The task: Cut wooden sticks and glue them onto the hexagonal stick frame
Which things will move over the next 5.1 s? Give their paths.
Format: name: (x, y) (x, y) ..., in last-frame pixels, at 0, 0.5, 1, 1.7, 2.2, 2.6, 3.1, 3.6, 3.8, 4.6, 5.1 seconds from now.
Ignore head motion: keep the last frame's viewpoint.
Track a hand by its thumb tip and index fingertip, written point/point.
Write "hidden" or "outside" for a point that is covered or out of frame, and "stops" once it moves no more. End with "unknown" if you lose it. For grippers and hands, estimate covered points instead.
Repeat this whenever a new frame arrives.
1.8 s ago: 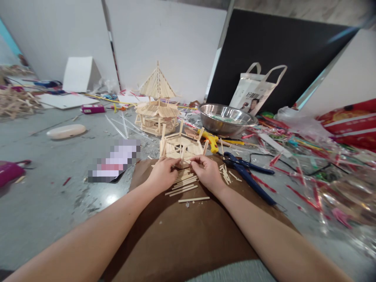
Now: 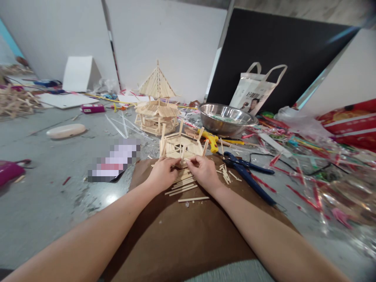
right hand: (187, 161)/(186, 164) (187, 162)/(187, 164) (187, 161)/(187, 165) (187, 161)/(187, 165) (189, 161)/(187, 162) (188, 161)/(186, 162) (188, 161)/(186, 163) (188, 162)/(187, 162) (190, 161)/(189, 161) (240, 153)/(238, 157) (214, 141)/(216, 145)

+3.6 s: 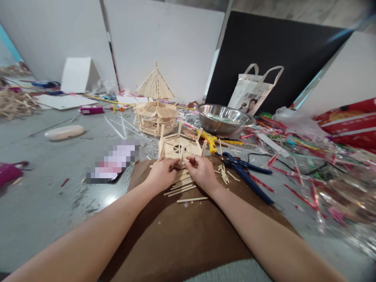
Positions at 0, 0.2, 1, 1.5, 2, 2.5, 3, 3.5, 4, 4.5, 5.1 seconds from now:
yellow hot glue gun: (210, 140) (210, 140) (210, 140) (210, 140) (211, 136) (238, 140) (210, 170) (204, 173) (202, 172) stops
right hand: (186, 162)/(185, 162) (189, 162)/(187, 161) (238, 153)/(236, 157) (212, 142)/(215, 146) (209, 139)/(211, 140) (226, 151)/(223, 147) (209, 179)/(209, 172) (204, 180)/(206, 173) (204, 179)/(205, 172) stops

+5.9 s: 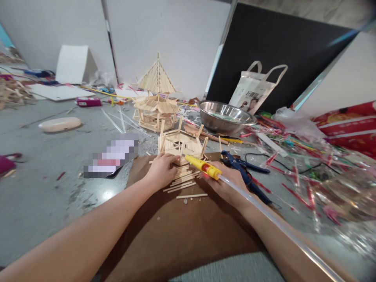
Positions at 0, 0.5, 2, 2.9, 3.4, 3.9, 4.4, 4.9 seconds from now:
yellow hot glue gun: (204, 167) (204, 166) (208, 162) (245, 145) (227, 134) (210, 133) (213, 139) (213, 139)
right hand: (204, 174)/(204, 167) (204, 173)/(205, 166) (205, 171)/(206, 168) (238, 148)/(237, 157) (221, 139)/(223, 139) (206, 134)/(208, 135) (211, 153)/(204, 148) (203, 160)/(200, 156)

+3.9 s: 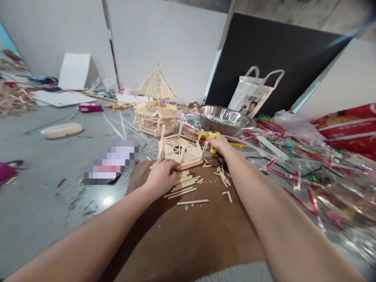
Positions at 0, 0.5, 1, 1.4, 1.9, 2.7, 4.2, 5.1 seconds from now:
left hand: (171, 172)/(180, 168) (174, 173)/(182, 170) (171, 171)/(176, 171) (170, 170)/(176, 171) (170, 170)/(174, 171) (180, 185)/(183, 187) (181, 184)/(184, 187) (185, 184)/(188, 186)
right hand: (206, 139)/(208, 140) (211, 158)/(204, 153) (203, 164)/(200, 160) (204, 165)/(202, 159) (203, 173)/(199, 174) (209, 175)/(203, 177) (217, 174)/(209, 175) (210, 166)/(205, 164)

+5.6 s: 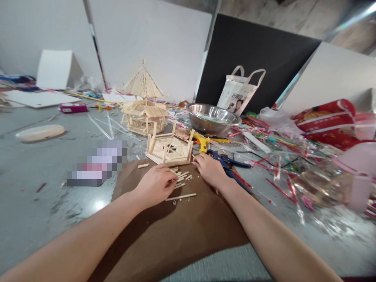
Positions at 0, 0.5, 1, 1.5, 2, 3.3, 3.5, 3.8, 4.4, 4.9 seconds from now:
left hand: (174, 181)/(177, 183) (184, 176)/(178, 187) (180, 172)/(176, 183) (180, 173)/(175, 186) (178, 174)/(174, 185) (180, 177)/(175, 188) (180, 177)/(176, 188) (178, 170)/(179, 181) (182, 174)/(182, 186) (181, 173)/(183, 185)
right hand: (194, 163)/(194, 163) (183, 178)/(180, 178) (189, 172)/(184, 172) (184, 173)/(181, 172) (185, 173)/(181, 173) (182, 175)/(185, 157) (182, 175)/(184, 160) (184, 172)/(186, 158) (182, 173)/(184, 159) (182, 174)/(183, 160)

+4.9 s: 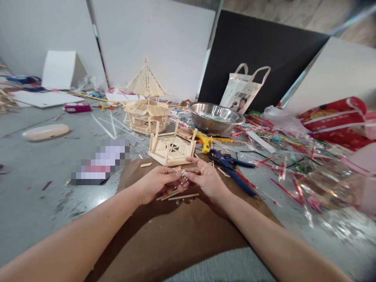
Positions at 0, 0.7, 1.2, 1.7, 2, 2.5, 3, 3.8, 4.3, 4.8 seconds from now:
yellow hot glue gun: (204, 140) (204, 140) (204, 140) (204, 140) (204, 138) (213, 128) (226, 148) (212, 165) (209, 168) (208, 169)
short wooden stick piece: (183, 172) (183, 171) (182, 171) (183, 172) (183, 172) (183, 170) (181, 167) (175, 161) (177, 164) (177, 164)
left hand: (184, 172)/(186, 185) (185, 174)/(184, 182) (183, 173)/(179, 183) (183, 175)/(179, 186) (182, 175)/(180, 184) (182, 175)/(179, 186) (181, 172)/(179, 181) (175, 166)/(175, 175) stops
right hand: (185, 174)/(186, 160) (187, 171)/(189, 160) (204, 172)/(204, 171) (210, 145)/(212, 150) (201, 142)/(208, 142) (213, 134)/(216, 133) (219, 162)/(218, 163) (204, 177)/(204, 174) (202, 177)/(199, 170) (202, 179)/(198, 171)

